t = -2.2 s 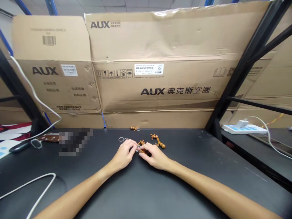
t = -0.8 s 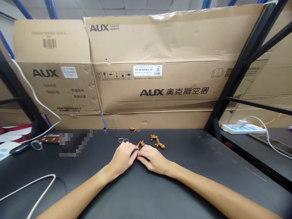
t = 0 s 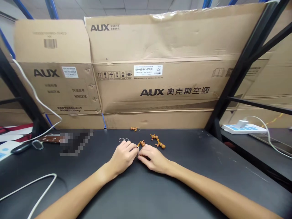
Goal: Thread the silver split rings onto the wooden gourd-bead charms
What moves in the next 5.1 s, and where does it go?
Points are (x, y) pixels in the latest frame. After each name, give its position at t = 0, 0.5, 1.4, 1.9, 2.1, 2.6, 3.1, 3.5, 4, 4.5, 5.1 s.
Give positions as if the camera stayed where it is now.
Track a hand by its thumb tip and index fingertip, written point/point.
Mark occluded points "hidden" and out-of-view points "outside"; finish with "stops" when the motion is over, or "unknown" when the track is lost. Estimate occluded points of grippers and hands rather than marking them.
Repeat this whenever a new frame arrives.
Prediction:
wooden gourd-bead charm: (141, 155) (140, 154) hidden hidden hidden hidden hidden hidden (154, 146) stops
wooden gourd-bead charm: (141, 144) (141, 144) (141, 144) (141, 144) (141, 144) (141, 145) (141, 149) (140, 151) (139, 153) stops
silver split ring: (138, 153) (137, 151) (133, 146) hidden hidden hidden hidden hidden hidden hidden hidden
silver split ring: hidden (136, 148) (136, 148) (136, 148) (136, 148) (135, 147) (137, 149) (138, 154) (136, 158) (136, 152) (137, 155)
left hand: (137, 151)/(138, 153) (136, 150)/(136, 153) (135, 145)/(134, 150) (124, 142)/(121, 144) (128, 144)/(129, 139) (123, 143)/(129, 143) (135, 150)/(140, 150) (139, 156)/(137, 159) (138, 154)/(135, 157) (134, 149)/(133, 154) (135, 152)/(136, 156)
right hand: (139, 157)/(138, 159) (140, 156)/(138, 158) (141, 156)/(142, 157) (149, 143)/(150, 142) (145, 147)/(142, 141) (144, 150)/(140, 148) (148, 151)/(140, 151) (142, 153)/(142, 155) (141, 155)/(141, 157) stops

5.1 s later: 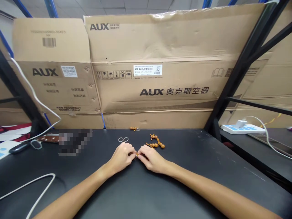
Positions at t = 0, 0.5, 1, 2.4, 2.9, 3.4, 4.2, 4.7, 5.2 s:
wooden gourd-bead charm: (138, 155) (137, 156) (149, 148) hidden hidden hidden hidden hidden hidden
wooden gourd-bead charm: (133, 128) (133, 128) (133, 128) (133, 128) (135, 133) (138, 139) (137, 150) (137, 149) (139, 151)
silver split ring: (136, 155) (136, 152) (120, 139) stops
silver split ring: (138, 130) (138, 130) (138, 130) (138, 130) (140, 134) (142, 139) (140, 150) (140, 150) hidden
left hand: (135, 152)/(136, 156) (136, 150)/(135, 154) (129, 146)/(127, 143) (125, 138)/(126, 137) (139, 134)/(139, 130) (141, 148)/(142, 145) (139, 152)/(140, 151) (137, 150)/(141, 149) (137, 149)/(138, 151)
right hand: (139, 156)/(140, 159) (140, 158)/(141, 160) (144, 147)/(144, 143) (151, 141)/(147, 140) (152, 140)/(150, 141) (148, 145)/(148, 135) (143, 152)/(143, 153) (141, 153)/(141, 153) (140, 154)/(143, 155)

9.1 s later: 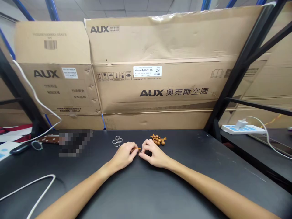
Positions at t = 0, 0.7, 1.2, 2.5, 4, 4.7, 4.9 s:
wooden gourd-bead charm: (138, 150) (140, 151) (138, 151) (135, 148) (135, 154) (148, 145) (148, 145)
silver split ring: hidden hidden (140, 152) (141, 152) (127, 136) hidden hidden
left hand: (138, 149)/(138, 152) (140, 151)/(140, 154) (137, 148)/(137, 151) (135, 147)/(135, 150) (125, 137)/(126, 140) (125, 144)/(124, 137) (124, 142)/(124, 139)
right hand: (141, 154)/(144, 156) (140, 154)/(144, 157) (141, 153)/(142, 155) (141, 151)/(143, 157) (139, 159)/(134, 153) (145, 149)/(145, 140) (144, 148)/(146, 137)

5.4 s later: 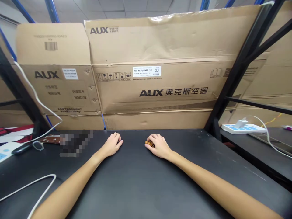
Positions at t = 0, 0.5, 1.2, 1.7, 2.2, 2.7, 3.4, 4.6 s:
left hand: (123, 140)/(120, 142) (122, 139)/(120, 141) (121, 139)/(119, 143) (122, 139)/(118, 143) (134, 150)/(132, 141) (135, 151)/(135, 142) (134, 149)/(133, 141) (136, 155)/(136, 142)
right hand: (146, 145)/(147, 142) (148, 143)/(147, 140) (153, 140)/(150, 138) (152, 140)/(151, 139) (146, 146)/(144, 140) (142, 152)/(140, 143) unknown

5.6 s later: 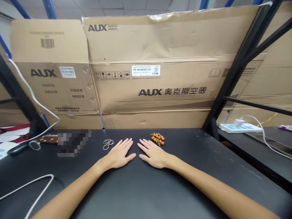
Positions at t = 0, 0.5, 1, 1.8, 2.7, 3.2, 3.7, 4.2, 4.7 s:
right hand: (140, 156)/(138, 144) (140, 151)/(142, 143) (141, 149)/(143, 141) (142, 152)/(139, 147) (143, 150)/(138, 147) (143, 151)/(139, 151) (143, 151)/(141, 153) (142, 150)/(142, 152) (141, 149)/(143, 151)

